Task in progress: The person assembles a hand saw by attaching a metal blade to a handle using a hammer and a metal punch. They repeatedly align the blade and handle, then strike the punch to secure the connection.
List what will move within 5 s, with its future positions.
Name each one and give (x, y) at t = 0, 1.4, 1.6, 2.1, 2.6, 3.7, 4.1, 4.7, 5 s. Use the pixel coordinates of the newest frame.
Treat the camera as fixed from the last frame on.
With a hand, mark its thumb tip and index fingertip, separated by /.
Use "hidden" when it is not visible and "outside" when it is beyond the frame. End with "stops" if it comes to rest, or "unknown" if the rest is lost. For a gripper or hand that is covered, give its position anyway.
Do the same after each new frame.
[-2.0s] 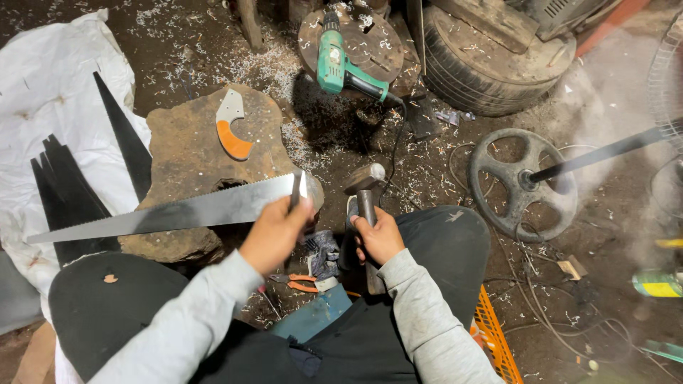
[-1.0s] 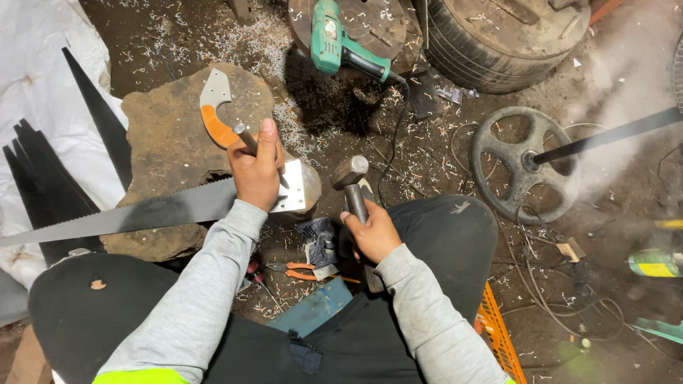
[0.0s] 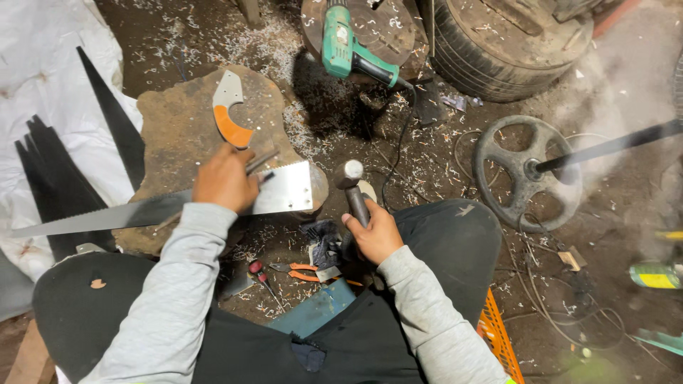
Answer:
silver saw blade: (176, 207) (348, 160) (344, 164) (351, 145) outside (429, 222) (427, 227) (422, 229) (422, 221)
small sledge hammer: (356, 203) (294, 182) stops
metal punch rod: (229, 176) (124, 193) (161, 154) (151, 166) stops
orange and grey saw handle: (225, 110) (225, 110) (225, 110) (230, 112) (172, 128) outside (84, 370) (98, 345) (134, 298)
left hand: (261, 184)/(254, 157) (206, 154)/(199, 154) (188, 156)/(172, 135) (239, 119)/(213, 104) (195, 112)/(197, 87) (240, 219)/(263, 182) (237, 220)/(260, 186) (239, 225)/(263, 192) (237, 214)/(259, 184)
right hand: (346, 216)/(354, 216) (331, 191)/(311, 193) (334, 183)/(316, 191) (347, 184)/(339, 179) (490, 18)/outside (361, 198)/(423, 172) (360, 202)/(426, 177) (362, 208)/(429, 183) (362, 201)/(431, 181)

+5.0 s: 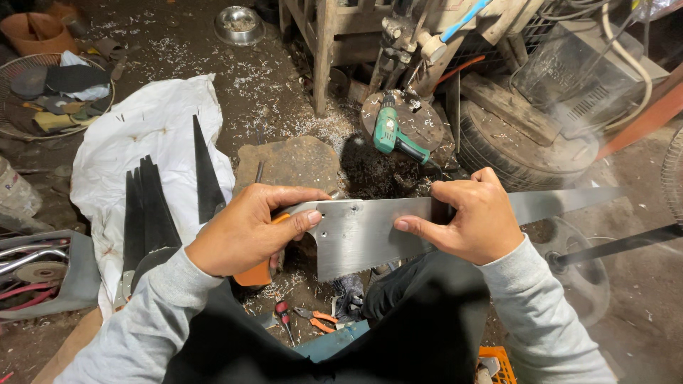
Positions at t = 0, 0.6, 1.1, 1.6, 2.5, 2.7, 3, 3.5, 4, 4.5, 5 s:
silver saw blade: (446, 221) (478, 116) (378, 203) (349, 207) (236, 222) (228, 230) (233, 233) stops
small sledge hammer: (341, 219) (341, 219) (341, 219) (341, 219) (363, 236) (401, 217) (423, 227) (420, 230) (409, 227) (402, 227) (399, 228)
metal punch rod: (258, 177) (258, 177) (258, 177) (283, 182) (278, 178) (282, 191) (292, 201) (298, 182) (357, 159) (352, 185) (348, 184)
orange and grey saw handle: (277, 227) (219, 210) (225, 209) (231, 202) stops
left hand: (314, 216)/(328, 203) (215, 194)/(215, 191) (254, 209)/(237, 207) (291, 199)/(290, 203) (273, 194)/(271, 188) (278, 209)/(277, 203) (287, 216)/(287, 209) (296, 194)/(295, 188) (347, 161)/(341, 186) (351, 183)/(343, 212) (348, 181)/(340, 210)
right hand: (400, 226)/(453, 218) (489, 152)/(475, 152) (391, 213)/(386, 212) (364, 216)/(358, 209) (379, 226)/(380, 234) (392, 232)/(393, 243) (404, 244)/(410, 250) (403, 248)/(406, 252) (391, 249)/(393, 246) (386, 250)/(387, 243) (385, 250)/(386, 246)

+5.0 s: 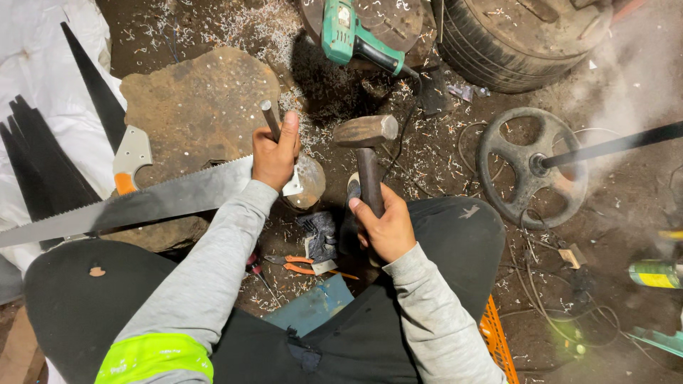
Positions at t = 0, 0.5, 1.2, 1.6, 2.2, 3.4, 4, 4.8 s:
small sledge hammer: (368, 171) (362, 167) (362, 171) (374, 209) (389, 210) (333, 189) hidden (336, 209)
metal punch rod: (279, 139) (278, 135) (281, 136) (291, 143) (288, 144) (309, 158) (314, 146) (297, 140)
left hand: (294, 115)/(291, 153) (294, 114)/(290, 152) (297, 111)/(290, 146) (310, 118)/(301, 157) (307, 120)/(294, 159) (329, 145)/(318, 162) (330, 144)/(322, 155) (319, 125)/(302, 158)
right hand: (352, 202)/(354, 194) (351, 200)/(352, 192) (355, 205)/(358, 197) (368, 214)/(374, 216) (373, 210)/(377, 212) (367, 203)/(385, 190) (354, 182)/(381, 150) (332, 222)/(342, 223)

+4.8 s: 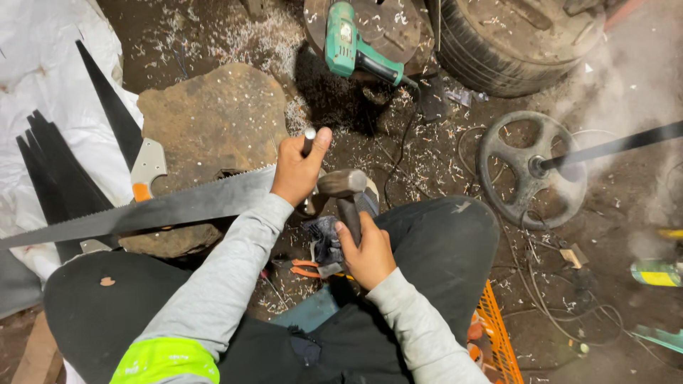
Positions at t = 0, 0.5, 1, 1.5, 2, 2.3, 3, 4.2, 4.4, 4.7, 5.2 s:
silver saw blade: (171, 209) (171, 209) (175, 207) (182, 213) (165, 240) (213, 243) (248, 238) (280, 223) (279, 223) (284, 211) (238, 241)
small sledge hammer: (347, 210) (342, 216) (348, 214) (347, 208) (344, 206) (354, 205) (316, 164) hidden hidden hidden (313, 187)
metal punch rod: (306, 150) (265, 135) (187, 221) (116, 248) (61, 280) (164, 252) (249, 213) (242, 231) (241, 231) (244, 217) hidden
left hand: (327, 137)/(311, 167) (280, 136)/(280, 150) (223, 215)/(230, 176) (184, 227)/(241, 190) (162, 249)/(235, 210) (206, 255)/(230, 226) (266, 216)/(255, 224) (268, 247)/(276, 235) (269, 247)/(277, 233) (265, 225)/(273, 221) (249, 226)/(264, 265)
right hand: (340, 226)/(350, 226) (334, 225)/(338, 224) (338, 220)/(341, 228) (334, 224)/(329, 225) (330, 222)/(326, 221) (348, 206)/(344, 216) (307, 177)/(323, 171) (307, 195)/(312, 176) (301, 199)/(308, 177) (310, 206)/(313, 180) (316, 205)/(326, 186)

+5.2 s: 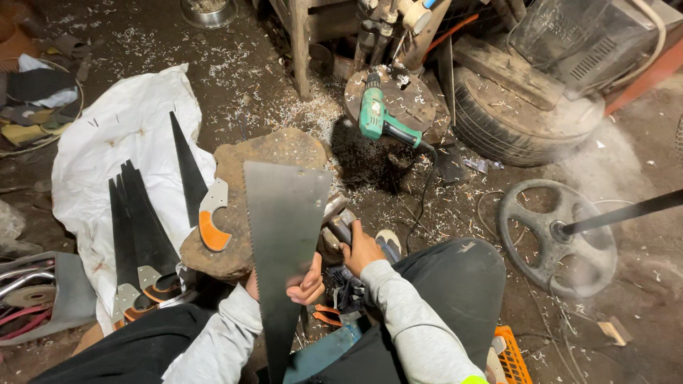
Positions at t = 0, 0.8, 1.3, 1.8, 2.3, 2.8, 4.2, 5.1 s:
silver saw blade: (283, 256) (289, 254) (207, 193) (206, 196) (261, 266) (251, 272) stops
small sledge hammer: (341, 227) (342, 227) (340, 227) (378, 204) (388, 210) (391, 221) (393, 230) (398, 226)
metal punch rod: hidden hidden hidden (218, 224) (259, 242) (226, 265) (331, 194) (349, 200)
left hand: (291, 246)/(300, 282) (298, 251)/(305, 285) (226, 193)/(248, 224) (214, 186)/(234, 192) (276, 256)/(269, 250) (275, 249)/(253, 245) (345, 174)/(340, 204) (366, 186)/(354, 213)
right hand: (343, 244)/(353, 227) (343, 245)/(353, 225) (342, 243)/(352, 224) (370, 216)/(378, 214) (381, 222)/(387, 221) (383, 235)/(386, 236) (384, 241)/(388, 243) (388, 238)/(392, 240)

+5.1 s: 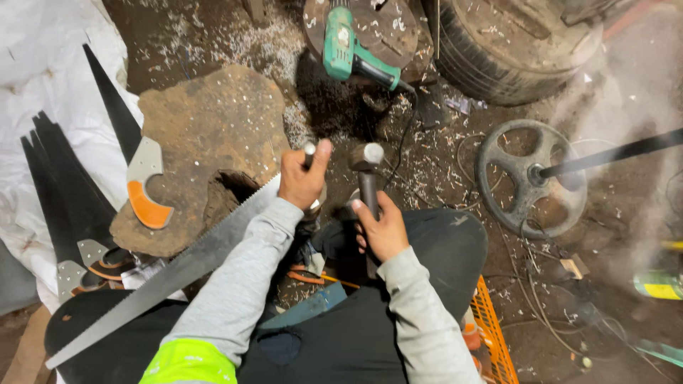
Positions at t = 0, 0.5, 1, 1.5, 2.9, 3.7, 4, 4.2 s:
small sledge hammer: (367, 188) (406, 184) (506, 113) (425, 187) (375, 182) (333, 213) (319, 227) (328, 216)
metal punch rod: (308, 161) (322, 171) (324, 172) (305, 161) (316, 167) (286, 155) (265, 162) (232, 176)
left hand: (328, 144)/(316, 176) (341, 160)/(325, 184) (340, 159)/(332, 171) (316, 139)/(306, 164) (335, 149)/(328, 162) (301, 134)/(302, 164) (261, 126)/(272, 160) (249, 171)/(245, 178)
right hand: (355, 202)/(360, 203) (391, 213)/(400, 198) (439, 196)/(448, 180) (418, 226)/(425, 224) (377, 208)/(390, 212) (328, 225)/(341, 224) (319, 238)/(334, 228) (324, 228)/(328, 227)

